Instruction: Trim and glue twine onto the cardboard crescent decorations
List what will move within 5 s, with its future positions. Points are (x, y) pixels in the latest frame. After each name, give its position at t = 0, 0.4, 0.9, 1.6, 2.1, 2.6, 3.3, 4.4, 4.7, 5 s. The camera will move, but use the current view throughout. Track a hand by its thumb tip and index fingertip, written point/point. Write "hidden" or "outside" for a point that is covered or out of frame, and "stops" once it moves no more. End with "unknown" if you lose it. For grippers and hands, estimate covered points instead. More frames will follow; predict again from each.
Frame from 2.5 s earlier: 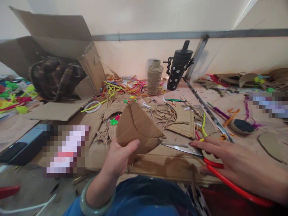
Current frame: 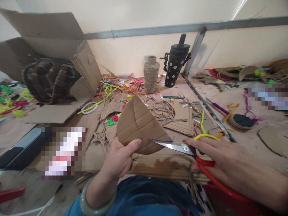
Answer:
brown cardboard crescent piece: (140, 127) (142, 127) (142, 125) (142, 121) (143, 122) (144, 125) (146, 121) (155, 140) (167, 143) (163, 128)
scissors with red and yellow handles: (197, 154) (199, 156) (200, 157) (203, 152) (200, 144) (200, 142) (200, 143) (189, 134) stops
left hand: (142, 138)/(139, 122) (144, 137)/(141, 120) (145, 136)/(141, 119) (146, 132)/(143, 123) (149, 125)/(142, 115) (152, 125)/(145, 114) (153, 126)/(149, 114) (163, 156)/(164, 148) (160, 154)/(159, 152) (153, 141)/(150, 147)
right hand: (199, 153)/(185, 143) (203, 156)/(187, 149) (200, 163)/(185, 151) (211, 153)/(190, 143) (207, 142)/(192, 135) (202, 144)/(192, 136) (201, 147)/(192, 139) (190, 130)/(184, 123) (181, 141)/(178, 142) (179, 138)/(180, 140)

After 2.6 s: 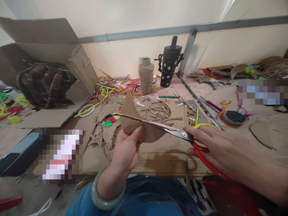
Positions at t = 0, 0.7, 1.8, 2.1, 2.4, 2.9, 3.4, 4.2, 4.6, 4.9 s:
brown cardboard crescent piece: (139, 125) (140, 121) (150, 139) (162, 141) (157, 127) (150, 128) (147, 131) (136, 136) (135, 135) (133, 135)
scissors with red and yellow handles: (193, 139) (193, 140) (183, 132) (182, 130) (182, 130) (182, 130) (182, 130) (182, 130) (191, 130) (184, 136)
yellow pipe cleaner: (197, 117) (197, 117) (197, 117) (197, 117) (197, 117) (197, 117) (197, 117) (197, 117) (192, 115) (184, 119)
left hand: (145, 124)/(139, 115) (146, 125)/(143, 115) (158, 154)/(159, 147) (155, 153)/(154, 151) (148, 140)/(145, 146) (142, 137)/(141, 140) (153, 146)/(149, 148) (144, 137)/(144, 138) (142, 136)/(140, 132) (139, 135)/(140, 134)
right hand: (194, 141)/(185, 133) (194, 143)/(185, 136) (183, 127)/(178, 121) (174, 139)/(171, 140) (172, 136)/(174, 138) (166, 145)/(165, 145) (158, 151)/(153, 149) (182, 133)/(179, 133) (189, 133)/(186, 122) unknown

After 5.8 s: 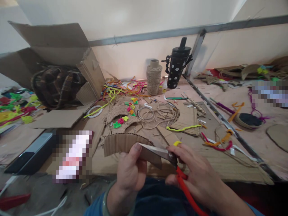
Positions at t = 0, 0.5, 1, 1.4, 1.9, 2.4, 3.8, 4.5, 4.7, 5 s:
brown cardboard crescent piece: (132, 143) (135, 144) (137, 143) (137, 144) (151, 152) (151, 151) (150, 154) (150, 154) (150, 152) (150, 151)
scissors with red and yellow handles: (176, 163) (178, 164) (179, 165) (182, 165) (197, 175) (196, 176) (200, 178) (198, 175) stops
left hand: (142, 143)/(141, 144) (143, 144)/(137, 143) (144, 144)/(139, 139) (145, 142)/(140, 138) (164, 151)/(159, 139) (162, 151)/(160, 148) (162, 154)/(158, 150) (162, 156)/(158, 141) (152, 152)/(155, 145) (158, 150)/(155, 142)
right hand: (167, 177)/(167, 154) (170, 182)/(168, 153) (176, 182)/(171, 154) (177, 181)/(172, 154) (191, 186)/(186, 166) (185, 184)/(183, 165) (189, 185)/(186, 171) (188, 181)/(183, 168) (191, 182)/(186, 167) (186, 186)/(187, 166)

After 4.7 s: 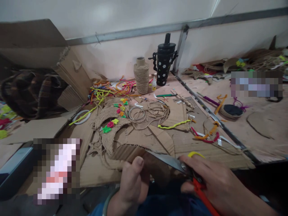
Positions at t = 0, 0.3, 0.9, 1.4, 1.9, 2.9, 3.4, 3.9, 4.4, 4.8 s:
brown cardboard crescent piece: (140, 155) (139, 155) (142, 152) (143, 155) (143, 157) (145, 158) (151, 161) (154, 161) (143, 157) (142, 162)
scissors with red and yellow handles: (189, 172) (189, 171) (192, 166) (190, 170) (188, 173) (190, 172) (194, 166) (193, 165) (191, 163) (188, 170)
left hand: (142, 155)/(145, 147) (146, 153)/(145, 144) (148, 150)/(145, 147) (151, 153)/(145, 140) (152, 156)/(142, 140) (158, 159)/(151, 141) (163, 163)/(160, 146) (155, 161)/(155, 152) (139, 153)/(138, 151) (148, 161)/(144, 159)
right hand: (182, 180)/(178, 165) (178, 185)/(178, 164) (186, 180)/(181, 158) (184, 186)/(177, 164) (187, 184)/(177, 172) (185, 186)/(177, 170) (184, 177)/(177, 162) unknown

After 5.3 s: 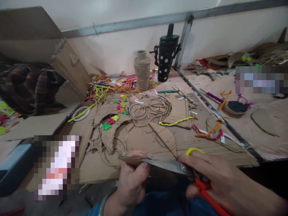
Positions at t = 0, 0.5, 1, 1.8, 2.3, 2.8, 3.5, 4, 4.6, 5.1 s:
brown cardboard crescent piece: (144, 161) (143, 161) (148, 166) (173, 155) (169, 154) (162, 145) (161, 149) (129, 140) (121, 140) (109, 155)
scissors with red and yellow handles: (190, 171) (194, 171) (194, 171) (196, 143) (195, 140) (195, 139) (191, 141) (191, 132) (194, 115) (197, 115)
leaf-shaped cardboard offcut: (164, 136) (164, 136) (164, 136) (164, 136) (164, 136) (164, 136) (164, 136) (164, 136) (164, 136) (157, 130)
left hand: (147, 162)/(145, 158) (151, 162)/(147, 159) (154, 164)/(151, 162) (153, 149)/(151, 149) (149, 147)/(146, 147) (145, 144)/(143, 136) (151, 148)/(151, 146) (128, 138)/(126, 129) (119, 141)/(120, 138) (103, 147)/(105, 141)
right hand: (184, 183)/(178, 170) (190, 193)/(180, 167) (185, 183)/(181, 167) (182, 148)/(177, 139) (181, 150)/(174, 137) (183, 147)/(177, 136) (178, 145)/(173, 133) (182, 133)/(180, 122) (194, 117)/(192, 110) (166, 146)/(165, 135)

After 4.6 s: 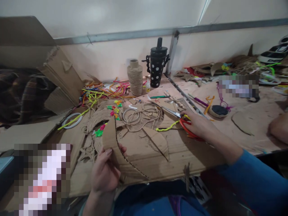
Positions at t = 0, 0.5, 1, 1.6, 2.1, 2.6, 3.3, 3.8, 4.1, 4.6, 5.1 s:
brown cardboard crescent piece: (115, 147) (101, 162) (99, 163) (99, 158) (99, 160) (67, 195) (91, 168) (135, 155) (146, 140) hidden hidden
leaf-shaped cardboard offcut: (157, 141) (149, 135) hidden hidden hidden hidden hidden hidden hidden hidden hidden
left hand: (112, 147)/(113, 145) (96, 155)/(98, 149) (94, 156)/(98, 152) (96, 155)/(101, 155) (96, 158)/(101, 154) (58, 191)/(63, 174) (88, 162)/(91, 158) (131, 160)/(134, 154) (127, 162)/(122, 145) (136, 179)/(140, 166) (136, 180)/(142, 172)
right hand: (183, 121)/(182, 114) (159, 150)/(157, 139) (205, 172)/(189, 170) (231, 202)/(214, 190) (183, 190)/(174, 184) (120, 187)/(121, 164) (134, 153)/(131, 144) (149, 173)/(148, 173) (156, 144)/(158, 149) (120, 132)/(112, 122) (117, 135)/(105, 126)

